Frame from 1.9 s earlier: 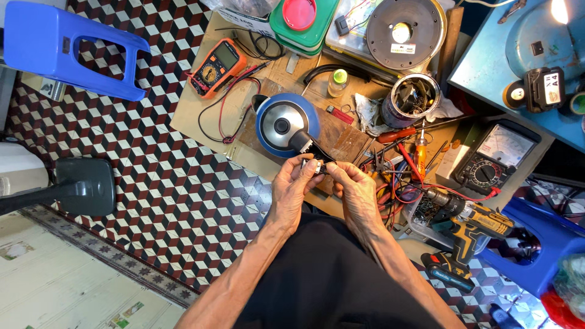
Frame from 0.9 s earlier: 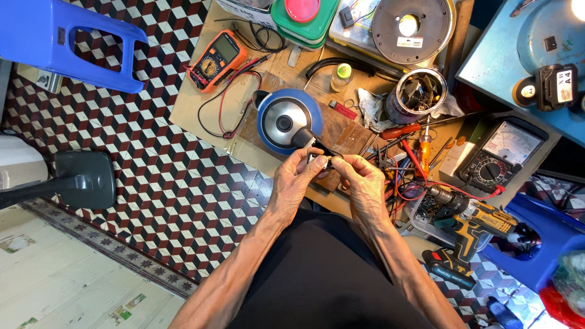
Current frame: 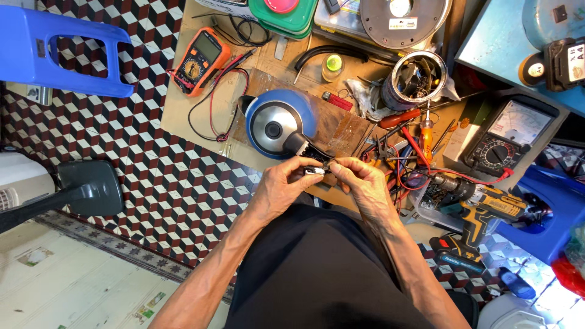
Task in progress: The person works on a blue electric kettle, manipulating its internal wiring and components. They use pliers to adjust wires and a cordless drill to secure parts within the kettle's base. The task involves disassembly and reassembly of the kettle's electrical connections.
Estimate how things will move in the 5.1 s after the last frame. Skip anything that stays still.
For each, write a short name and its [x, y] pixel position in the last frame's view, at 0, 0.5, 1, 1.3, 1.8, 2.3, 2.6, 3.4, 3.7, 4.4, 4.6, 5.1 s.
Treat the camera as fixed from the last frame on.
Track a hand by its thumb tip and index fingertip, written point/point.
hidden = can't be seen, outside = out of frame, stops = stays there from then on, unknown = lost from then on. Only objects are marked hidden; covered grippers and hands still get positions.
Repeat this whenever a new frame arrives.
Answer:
small white kettle switch: [316, 170] [317, 171] [318, 171] [318, 170] [320, 168] [322, 164] [322, 163] [332, 152] [327, 146] [321, 146] [320, 148] [315, 143]
left hand: [318, 178]/[319, 166] [322, 177]/[323, 164] [322, 177]/[323, 163] [321, 177]/[322, 164] [316, 168]/[322, 162] [320, 163]/[327, 158] [319, 163]/[327, 158] [274, 169]/[264, 148] [289, 149]/[277, 109] [308, 147]/[281, 99] [311, 143]/[282, 95] [300, 153]/[280, 97]
right hand: [335, 168]/[331, 167] [337, 169]/[332, 170] [337, 168]/[333, 170] [336, 167]/[332, 167] [339, 163]/[334, 161] [341, 161]/[337, 158] [343, 160]/[337, 157] [326, 159]/[332, 145] [328, 158]/[336, 143] [325, 155]/[329, 147] [323, 158]/[326, 146] [321, 155]/[324, 142]

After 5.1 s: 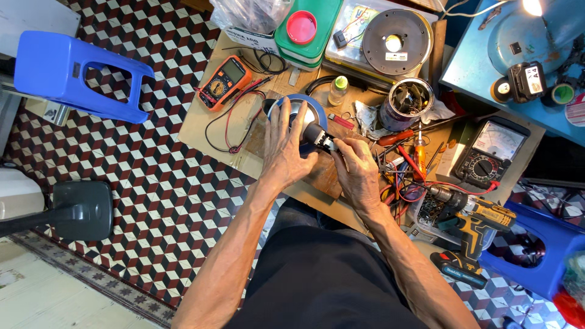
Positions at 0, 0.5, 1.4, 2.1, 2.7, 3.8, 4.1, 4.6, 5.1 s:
blue electric kettle: [297, 124] [298, 124] [301, 129] [316, 136] [313, 133] stops
small white kettle switch: [329, 143] [330, 143] [331, 143] [331, 129] [333, 133] [316, 125] [315, 127] [318, 132] [318, 130]
left hand: [314, 155]/[302, 102] [334, 152]/[304, 101] [333, 149]/[305, 98] [333, 137]/[334, 121] [334, 141]/[333, 123] [314, 134]/[312, 120] [314, 136]/[310, 120] [317, 143]/[315, 127] [317, 141]/[315, 125]
right hand: [333, 154]/[337, 141] [341, 157]/[343, 135] [338, 159]/[344, 141] [348, 152]/[361, 128] [349, 142]/[350, 132] [329, 152]/[341, 118] [328, 153]/[343, 121] [336, 154]/[340, 143] [336, 150]/[338, 143]

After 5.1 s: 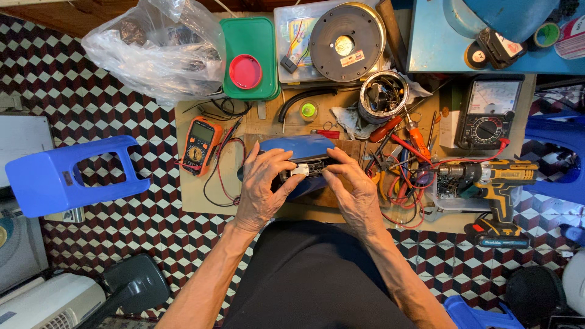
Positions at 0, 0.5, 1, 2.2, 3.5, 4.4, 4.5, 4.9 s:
blue electric kettle: [294, 164] [294, 164] [283, 161] [282, 173] [280, 188] [275, 179] [277, 176] [274, 170]
small white kettle switch: [300, 169] [301, 170] [293, 165] [313, 186] [317, 196] [310, 182] [309, 180] [309, 176]
left hand: [303, 180]/[294, 166] [305, 179]/[294, 162] [303, 174]/[286, 156] [302, 198]/[282, 152] [307, 182]/[311, 176] [309, 169]/[309, 158] [286, 149]/[283, 133] [233, 55]/[230, 48]
right hand: [326, 178]/[325, 170] [326, 178]/[323, 162] [325, 175]/[321, 157] [323, 185]/[322, 174] [322, 189]/[322, 177] [320, 176]/[322, 166] [321, 175]/[323, 166] [324, 170]/[324, 162]

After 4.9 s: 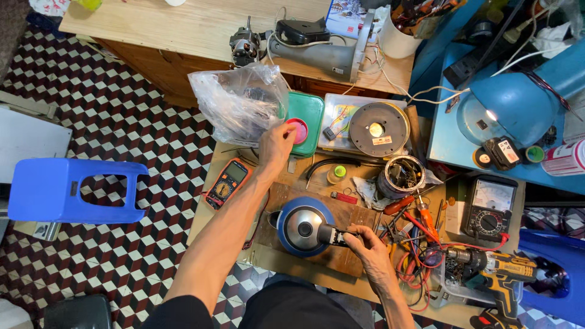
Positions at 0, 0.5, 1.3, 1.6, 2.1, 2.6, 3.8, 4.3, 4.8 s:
blue electric kettle: [306, 227] [310, 229] [315, 249] [319, 252] [307, 235] stops
small white kettle switch: [341, 238] [344, 243] [349, 267] [353, 266] [348, 252] stops
yellow and black cordless drill: [501, 276] [501, 276] [501, 276] [501, 276] [500, 276] [503, 278] [490, 300] [492, 290] [466, 278]
small metal screw: hidden hidden [308, 165] hidden hidden hidden [370, 261] [370, 255] [346, 235]
left hand: [297, 128]/[295, 123] [311, 122]/[306, 120] [305, 167]/[304, 163] [328, 219]/[335, 209] [328, 262]/[326, 253] [385, 278]/[389, 274] [368, 263]/[372, 260] [365, 255]/[370, 254] [345, 255]/[336, 242]
right hand: [348, 237]/[348, 230] [348, 247]/[348, 240] [347, 263]/[352, 249] [352, 258]/[360, 240] [505, 292]/[529, 296] [494, 301]/[516, 298] [478, 326]/[476, 313] [483, 321]/[478, 299] [451, 300]/[448, 290]

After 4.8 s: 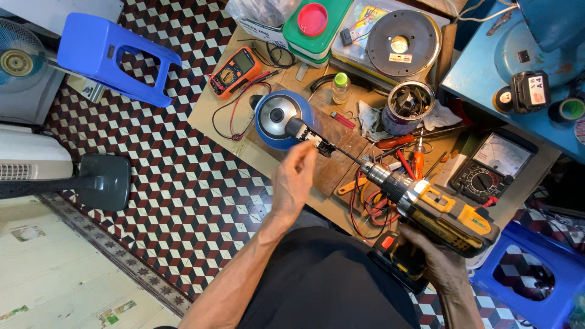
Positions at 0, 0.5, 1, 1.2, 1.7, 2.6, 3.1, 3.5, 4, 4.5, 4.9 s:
blue electric kettle: [283, 120] [285, 118] [291, 123] [296, 125] [293, 124] [286, 121] stops
small white kettle switch: [314, 140] [313, 137] [314, 143] [319, 144] [316, 142] [316, 142] [316, 141] [317, 143] [317, 144] [327, 154] [320, 152]
yellow and black cordless drill: [433, 220] [433, 212] [463, 222] [465, 223] [449, 218] [443, 215] stops
left hand: [316, 155]/[314, 144] [321, 146]/[284, 110] [322, 149]/[287, 114] [325, 150]/[290, 115] [323, 156]/[287, 114] [304, 154]/[286, 116] [303, 150]/[302, 136] [304, 156]/[306, 137] [307, 158]/[308, 139] [323, 172]/[320, 151] [318, 155]/[310, 146]
right hand: [404, 229]/[407, 222] [404, 225]/[405, 220] [439, 229]/[434, 220] [448, 228]/[439, 215] [433, 218]/[423, 210] [392, 197]/[398, 189] [329, 153]/[329, 155] [334, 154]/[333, 158] [334, 149]/[331, 152] [335, 149]/[332, 153] [326, 134]/[330, 132]

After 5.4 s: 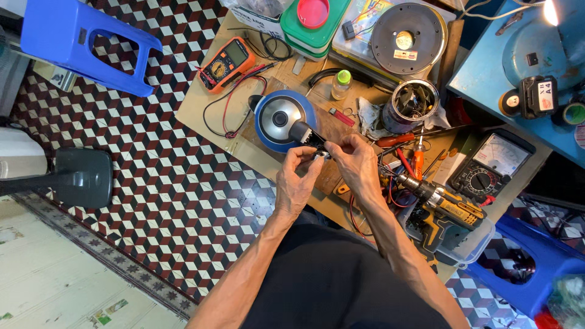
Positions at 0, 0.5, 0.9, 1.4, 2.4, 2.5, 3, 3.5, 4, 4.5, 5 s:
blue electric kettle: [285, 121] [285, 121] [285, 121] [286, 120] [289, 139] [289, 139] [288, 139] [288, 137] [288, 138] [287, 149] [287, 150]
small white kettle switch: [322, 154] [320, 154] [319, 154] [318, 153] [315, 154] [314, 155] [314, 156] [315, 155] [316, 160] [318, 166] [317, 167]
left hand: [320, 161]/[313, 152] [316, 157]/[310, 149] [314, 153]/[308, 146] [308, 151]/[298, 145] [321, 126]/[325, 127] [319, 130]/[324, 128] [323, 127]/[325, 126] [315, 134]/[322, 133] [313, 137]/[315, 136] [325, 149]/[324, 149] [312, 148]/[315, 148]
right hand: [329, 143]/[337, 146] [322, 140]/[331, 143] [324, 140]/[336, 150] [328, 145]/[328, 139] [326, 148]/[325, 141] [326, 149]/[325, 141] [327, 150]/[326, 143] [327, 147]/[324, 142] [328, 153]/[325, 151] [330, 161]/[329, 156] [328, 161]/[331, 157]

